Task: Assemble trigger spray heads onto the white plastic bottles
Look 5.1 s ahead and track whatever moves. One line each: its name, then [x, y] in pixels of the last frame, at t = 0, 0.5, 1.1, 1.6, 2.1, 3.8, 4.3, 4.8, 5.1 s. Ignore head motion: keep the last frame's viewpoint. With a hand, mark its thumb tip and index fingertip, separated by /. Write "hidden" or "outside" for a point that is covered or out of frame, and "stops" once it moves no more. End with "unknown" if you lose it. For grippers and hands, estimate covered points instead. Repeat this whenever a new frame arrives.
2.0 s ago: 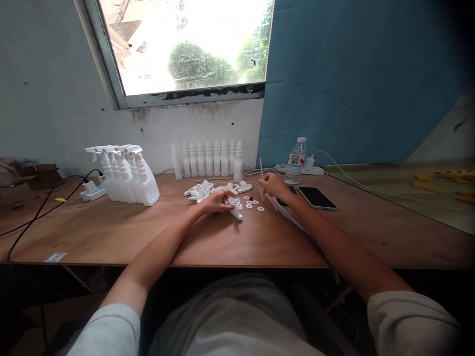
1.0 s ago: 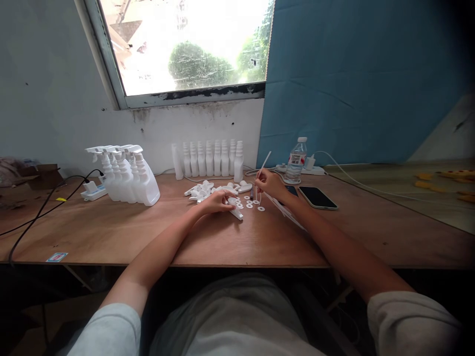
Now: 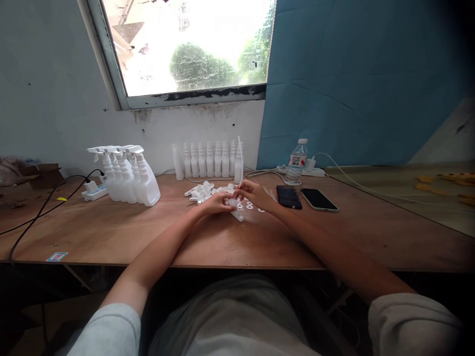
white trigger spray head: [236, 211] [237, 211] [236, 210] [237, 210] [237, 210] hidden hidden hidden [225, 120]
thin white dip tube: [241, 163] [237, 162] [221, 166] [219, 165] [225, 166] hidden hidden hidden [178, 97]
white plastic bottle: [238, 166] [238, 166] [238, 166] [238, 166] [238, 164] [214, 207] stops
right hand: [236, 191]/[240, 192] [235, 193]/[237, 194] [231, 194]/[233, 198] [229, 195]/[232, 201] [244, 177]/[236, 164] [231, 222]/[221, 208] [228, 223]/[217, 206] [229, 223]/[218, 208] [241, 193]/[242, 173]

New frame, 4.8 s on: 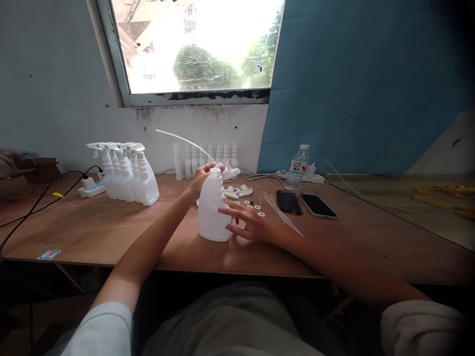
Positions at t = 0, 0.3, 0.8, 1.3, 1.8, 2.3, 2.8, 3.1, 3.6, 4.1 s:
white trigger spray head: hidden [230, 122] [235, 132] [397, 75] [380, 82] [259, 126] [232, 158] [229, 158] [222, 155] [228, 154]
thin white dip tube: hidden [183, 96] [166, 91] [272, 117] [266, 135] [244, 157] hidden hidden hidden hidden
white plastic bottle: [213, 211] [214, 210] [214, 210] [214, 210] [214, 210] [233, 215] [233, 219] [227, 213] [224, 203] [223, 203]
right hand: [229, 227]/[218, 210] [242, 196]/[245, 176] [221, 136]/[228, 111] [362, 88]/[373, 84] [344, 105]/[359, 105] [259, 149]/[262, 132] [237, 173]/[229, 161] [237, 175]/[231, 166] [224, 167]/[217, 169] [224, 163]/[218, 167]

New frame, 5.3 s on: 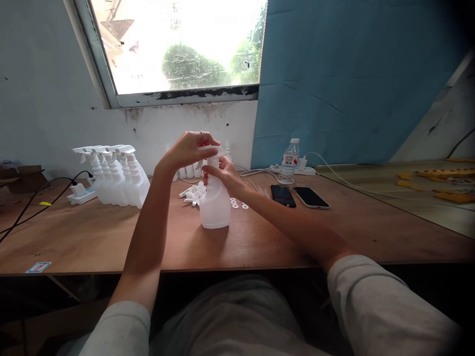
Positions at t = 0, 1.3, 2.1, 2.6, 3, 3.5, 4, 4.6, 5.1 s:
white trigger spray head: [215, 154] [213, 155] [214, 154] [223, 154] [220, 154] [220, 155] [167, 159] [140, 153] [139, 151]
white plastic bottle: [215, 203] [213, 204] [214, 203] [223, 205] [223, 204] [220, 206] [180, 207] [152, 193] [151, 187]
left hand: [215, 151]/[217, 150] [215, 153]/[215, 152] [216, 152]/[217, 151] [219, 149]/[224, 143] [189, 123]/[191, 129] [217, 153]/[218, 149] [167, 164]/[167, 160] [144, 155]/[141, 154] [143, 152]/[138, 148]
right hand: [207, 166]/[213, 164] [209, 164]/[209, 166] [207, 167]/[207, 170] [216, 173]/[212, 174] [212, 173]/[212, 175] [212, 174]/[200, 174] [193, 225]/[187, 213] [195, 220]/[191, 210] [195, 220]/[191, 211]

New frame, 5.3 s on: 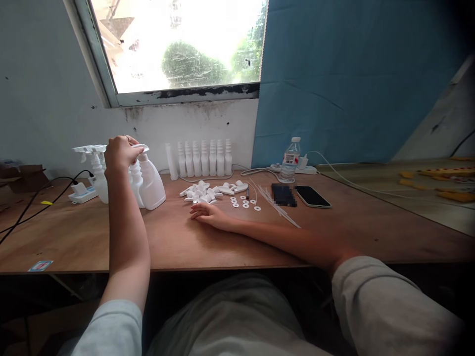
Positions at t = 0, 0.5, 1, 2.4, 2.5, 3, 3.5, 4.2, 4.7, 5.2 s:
white plastic bottle: [172, 163] [172, 163] [172, 163] [173, 158] [173, 159] [165, 135] [211, 148] [214, 156] [216, 166] [216, 166]
white plastic bottle: [182, 161] [182, 161] [182, 161] [182, 158] [182, 158] [177, 137] [221, 155] [227, 159] [226, 165] [226, 165]
white plastic bottle: [220, 160] [220, 160] [220, 160] [221, 155] [222, 155] [236, 160] [235, 160] [236, 158] [234, 164] [234, 164]
white plastic bottle: [228, 159] [228, 159] [228, 159] [229, 150] [232, 149] [245, 151] [244, 152] [246, 150] [245, 155] [243, 160]
left hand: [144, 151]/[139, 147] [136, 144]/[130, 143] [182, 130]/[183, 135] [186, 156]/[180, 156] [186, 157]/[180, 157] [183, 141]/[175, 141] [224, 154]/[217, 154] [229, 161]/[219, 150] [211, 177]/[208, 173] [207, 171]/[205, 167]
right hand: [196, 219]/[192, 210] [195, 219]/[192, 210] [195, 219]/[193, 211] [218, 154]/[223, 154] [221, 153]/[225, 152] [234, 159]/[238, 156] [233, 161]/[237, 157] [233, 156]/[241, 150] [231, 133]/[230, 128] [214, 133]/[213, 131]

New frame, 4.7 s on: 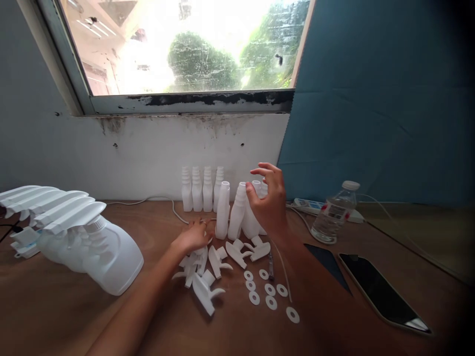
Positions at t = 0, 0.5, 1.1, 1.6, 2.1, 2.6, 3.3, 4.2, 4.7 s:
white plastic bottle: [187, 190] [187, 190] [185, 183] [164, 187] [156, 204] [154, 212] [151, 234] stops
white plastic bottle: [197, 190] [197, 190] [196, 189] [180, 195] [175, 214] [172, 217] stops
white plastic bottle: [208, 190] [208, 190] [206, 190] [191, 195] [191, 214] [186, 216] stops
white plastic bottle: [218, 186] [218, 186] [216, 190] [205, 201] [205, 219] stops
white trigger spray head: [206, 294] [206, 294] [206, 294] [206, 294] [206, 294] [206, 294] [206, 294] [206, 294] outside
left hand: [214, 230]/[210, 219] [208, 223]/[205, 210] [201, 181]/[193, 178] [184, 190]/[175, 184] [179, 205]/[168, 198] [172, 220]/[157, 203] [184, 259]/[191, 255] [215, 310]/[217, 301] [219, 338]/[224, 319]
right hand: [252, 183]/[250, 173] [222, 163]/[220, 160] [204, 177]/[203, 168] [196, 176]/[192, 167] [196, 196]/[189, 188] [203, 192]/[198, 181] [272, 271]/[265, 269] [252, 309]/[246, 306] [248, 323]/[248, 316]

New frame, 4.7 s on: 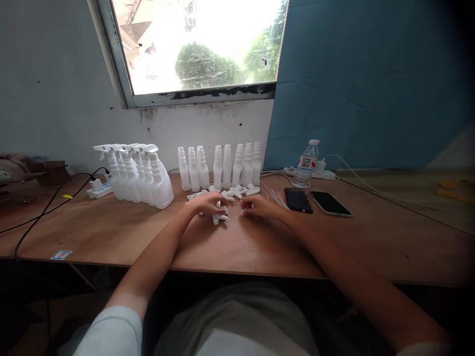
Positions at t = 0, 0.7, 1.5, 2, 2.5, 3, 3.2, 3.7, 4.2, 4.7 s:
white trigger spray head: [219, 214] [232, 214] [232, 214] [233, 216] [233, 215] [237, 215] stops
thin white dip tube: hidden hidden hidden hidden hidden hidden [269, 192] [278, 167] [269, 169] [271, 169]
left hand: [226, 213]/[229, 210] [234, 211]/[235, 204] [233, 211]/[232, 208] [235, 213]/[233, 197] [237, 214]/[236, 201] [237, 214]/[240, 205] stops
right hand: [243, 213]/[243, 212] [241, 202]/[239, 207] [238, 209]/[238, 211] [236, 212]/[230, 208] [241, 213]/[236, 212] [264, 196]/[271, 199] [268, 206]/[272, 206] [252, 181]/[257, 187] [244, 194]/[245, 196] [243, 195]/[244, 197]

